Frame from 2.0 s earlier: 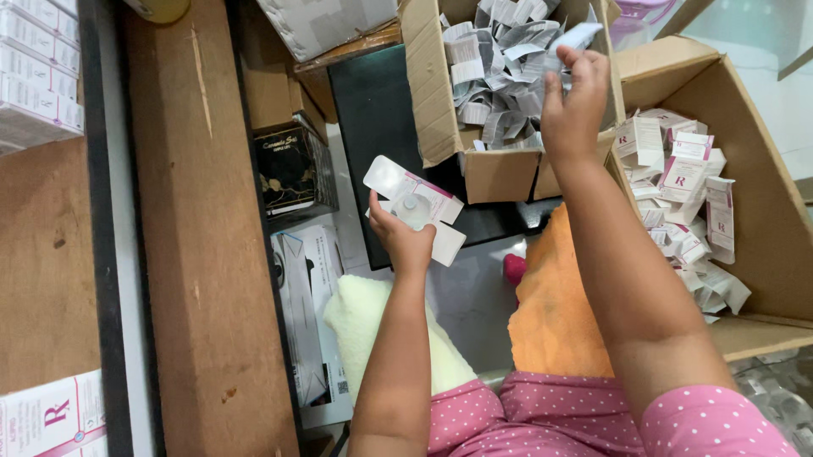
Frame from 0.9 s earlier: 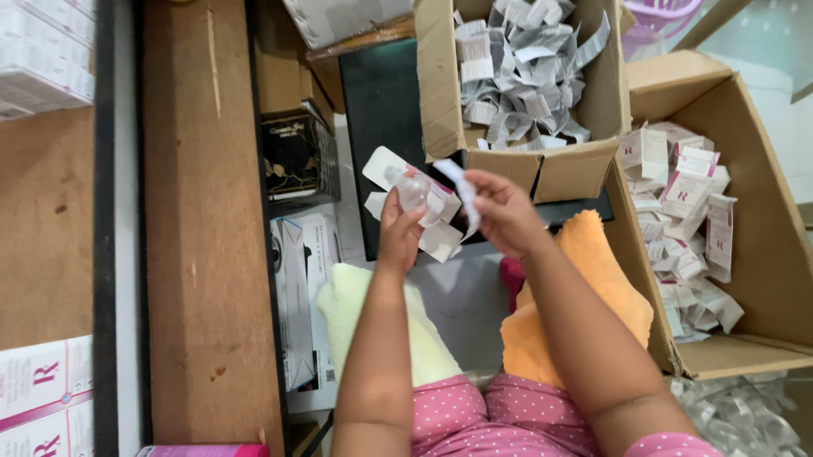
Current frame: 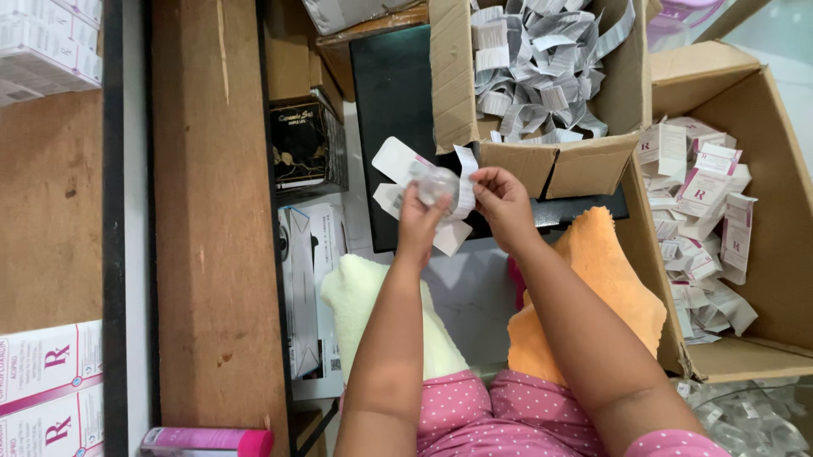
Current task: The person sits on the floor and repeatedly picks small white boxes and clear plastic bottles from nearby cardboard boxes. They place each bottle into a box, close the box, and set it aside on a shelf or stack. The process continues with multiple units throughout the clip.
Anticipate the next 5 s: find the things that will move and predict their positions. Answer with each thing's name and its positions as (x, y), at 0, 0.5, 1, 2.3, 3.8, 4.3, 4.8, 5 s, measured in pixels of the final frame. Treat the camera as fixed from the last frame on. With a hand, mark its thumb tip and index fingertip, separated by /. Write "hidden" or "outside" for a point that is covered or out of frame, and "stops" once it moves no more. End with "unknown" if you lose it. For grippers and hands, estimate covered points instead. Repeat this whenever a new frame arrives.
white and pink medicine carton: (419, 194) (419, 194) (416, 207) (422, 244) (417, 248) (415, 237) stops
clear plastic bottle: (436, 185) (471, 199) (481, 184) (442, 257) stops
folded paper leaflet: (466, 182) (457, 187) (469, 172) (466, 257) stops
left hand: (448, 196)/(429, 174) (480, 226)/(441, 171) (424, 238)/(428, 201) (417, 251)/(404, 219) (416, 253)/(418, 234) (423, 254)/(402, 235) (428, 259)/(390, 235) (427, 260)/(388, 235)
right hand: (476, 185)/(473, 178) (457, 202)/(467, 181) (459, 191)/(488, 169) (472, 289)/(468, 258) (450, 290)/(458, 267) (449, 287)/(465, 262) (452, 281)/(467, 254) (452, 279)/(465, 251)

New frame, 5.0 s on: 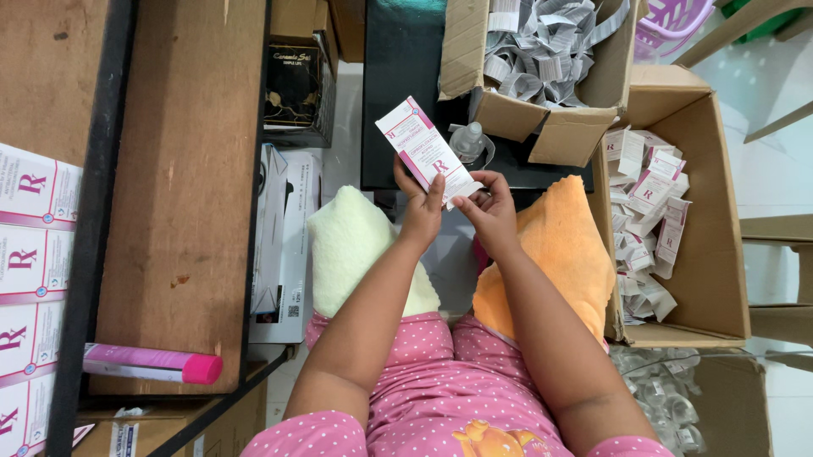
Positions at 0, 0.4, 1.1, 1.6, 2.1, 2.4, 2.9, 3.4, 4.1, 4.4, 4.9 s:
white and pink medicine carton: (429, 155) (432, 152) (438, 153) (433, 158) (381, 145) (400, 144) (423, 157) (420, 153) (426, 149) (419, 143) (428, 138)
clear plastic bottle: (467, 143) (467, 143) (467, 143) (467, 143) (467, 143) (467, 143) (474, 152) (482, 160) (473, 149) (421, 149) (443, 127)
folded paper leaflet: (486, 151) (486, 151) (486, 151) (486, 151) (486, 151) (486, 151) (461, 139) (462, 153) (439, 151) (388, 153) (428, 148)
left hand: (437, 175)/(398, 154) (442, 177)/(401, 152) (451, 183)/(409, 154) (430, 172)/(387, 138) (405, 151)/(361, 149) (432, 157)/(399, 151) (438, 178)/(414, 147) (439, 173)/(419, 145) (442, 177)/(422, 143) (454, 171)/(447, 153) (451, 184)/(432, 145)
right hand: (456, 200)/(470, 176) (457, 200)/(466, 172) (462, 199)/(468, 181) (465, 195)/(457, 174) (461, 195)/(475, 172) (468, 179)/(507, 147) (462, 169)/(494, 144) (484, 184)/(489, 152) (490, 198)/(482, 152) (443, 191)/(423, 153) (456, 161)/(453, 126)

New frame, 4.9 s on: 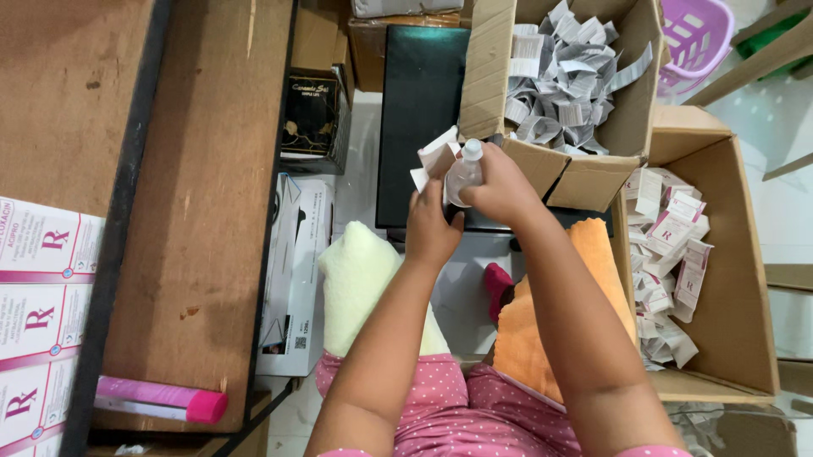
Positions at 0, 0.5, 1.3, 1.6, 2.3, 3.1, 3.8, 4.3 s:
white and pink medicine carton: (437, 166) (446, 173) (441, 170) (443, 188) (450, 177) (459, 167) (461, 173) (465, 181)
clear plastic bottle: (464, 175) (486, 185) (461, 162) (445, 154) (463, 171) (462, 171) (466, 172) (465, 184)
folded paper leaflet: (447, 193) (461, 199) (448, 181) (416, 148) (436, 181) (448, 178) (453, 188) (461, 197)
left hand: (460, 212)/(441, 174) (461, 217)/(459, 178) (452, 210)/(445, 192) (462, 215)/(453, 195) (470, 223)/(462, 213) (478, 219)/(471, 211) (470, 214)/(449, 175) (466, 216)/(458, 177)
right hand: (466, 191)/(462, 155) (486, 203)/(482, 166) (456, 181)/(476, 140) (448, 160)/(445, 151) (465, 188)/(478, 155) (459, 187)/(473, 150) (461, 194)/(480, 158) (481, 191)/(482, 172)

